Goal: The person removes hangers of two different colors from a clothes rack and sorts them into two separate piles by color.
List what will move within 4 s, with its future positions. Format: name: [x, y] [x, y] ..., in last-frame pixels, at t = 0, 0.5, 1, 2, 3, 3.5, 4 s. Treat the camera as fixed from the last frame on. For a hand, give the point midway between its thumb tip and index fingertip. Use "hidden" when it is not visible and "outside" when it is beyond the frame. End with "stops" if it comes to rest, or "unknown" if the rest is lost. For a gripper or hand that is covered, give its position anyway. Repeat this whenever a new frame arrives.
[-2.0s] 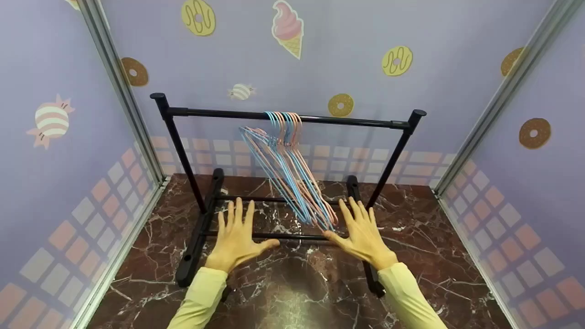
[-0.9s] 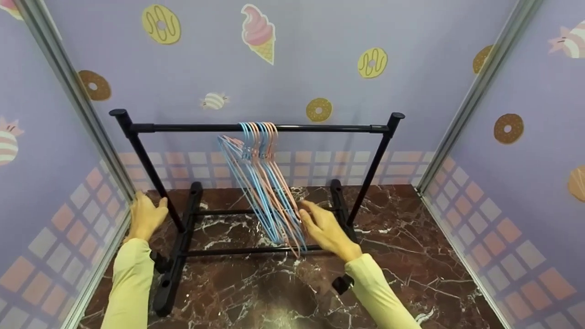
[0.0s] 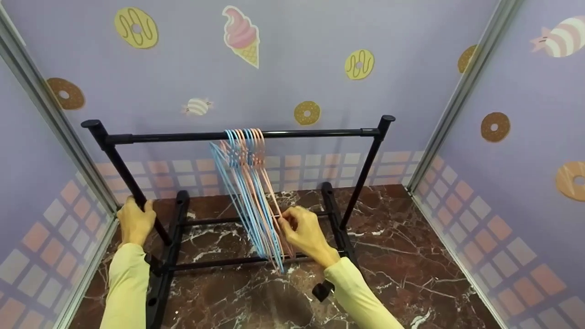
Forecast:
pink wire hanger: [271, 200] [270, 200] [272, 200] [297, 194] [338, 217] [364, 243] [382, 257]
right hand: [278, 218] [273, 219] [275, 218] [302, 215] [354, 252] [378, 282] [396, 299]

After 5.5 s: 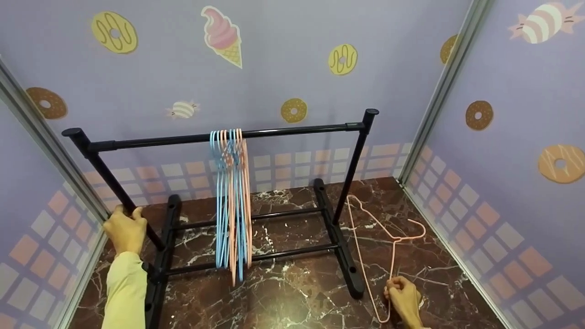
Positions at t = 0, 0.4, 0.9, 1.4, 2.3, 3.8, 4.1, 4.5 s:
pink wire hanger: [248, 199] [248, 199] [248, 199] [248, 199] [248, 199] [248, 200] [251, 199] [257, 191]
right hand: [385, 278] [384, 283] [385, 284] [381, 266] [320, 225] [244, 214] [246, 216] [256, 212]

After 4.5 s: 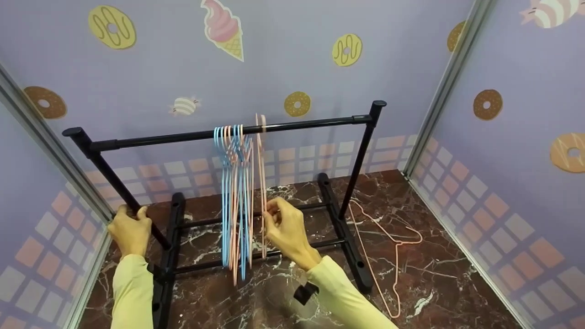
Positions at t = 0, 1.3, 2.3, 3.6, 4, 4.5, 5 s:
pink wire hanger: [263, 187] [308, 208] [365, 229] [387, 246] [384, 250] stops
right hand: [262, 209] [326, 243] [374, 267] [391, 276] stops

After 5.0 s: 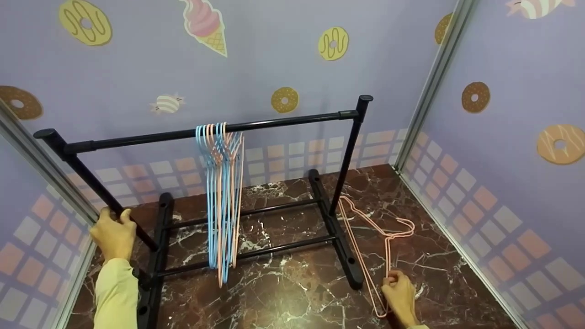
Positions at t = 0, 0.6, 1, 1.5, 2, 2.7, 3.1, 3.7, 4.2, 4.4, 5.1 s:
pink wire hanger: [238, 197] [238, 197] [238, 197] [238, 197] [238, 197] [238, 197] [238, 196] [242, 194] [256, 188] [265, 196] [294, 217]
right hand: [384, 273] [377, 265] [347, 244] [307, 228] [272, 219] [233, 215] [227, 217] [236, 215] [254, 218] [264, 225] [321, 249]

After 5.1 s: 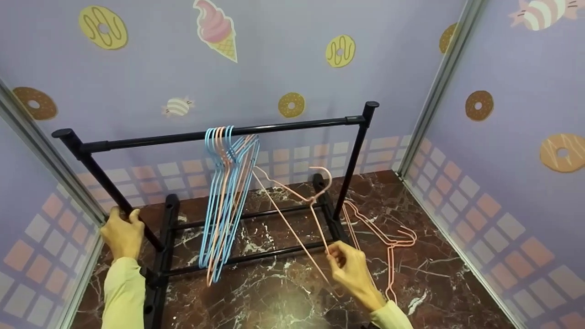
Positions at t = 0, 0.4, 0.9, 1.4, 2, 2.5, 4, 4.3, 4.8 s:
pink wire hanger: [299, 220] [317, 229] [349, 239] [368, 241] [381, 239] [378, 250] [375, 253] stops
right hand: [326, 252] [341, 261] [364, 272] [375, 274] [384, 273] [383, 276] [377, 262] [352, 248] [301, 229]

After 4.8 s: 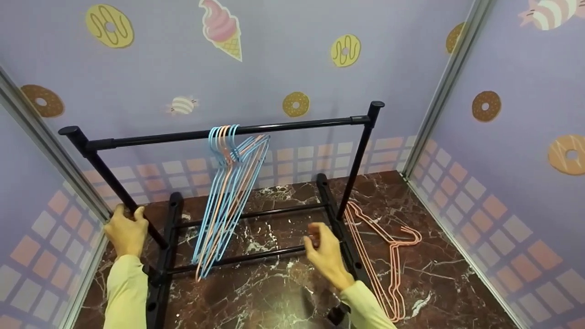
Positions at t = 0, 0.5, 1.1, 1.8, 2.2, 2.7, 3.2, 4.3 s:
blue wire hanger: [240, 196] [240, 196] [240, 196] [241, 193] [258, 186] [301, 202] [312, 227] [285, 309]
right hand: [304, 229] [271, 219] [235, 206] [227, 210] [245, 210] [304, 233] [332, 243] [325, 289]

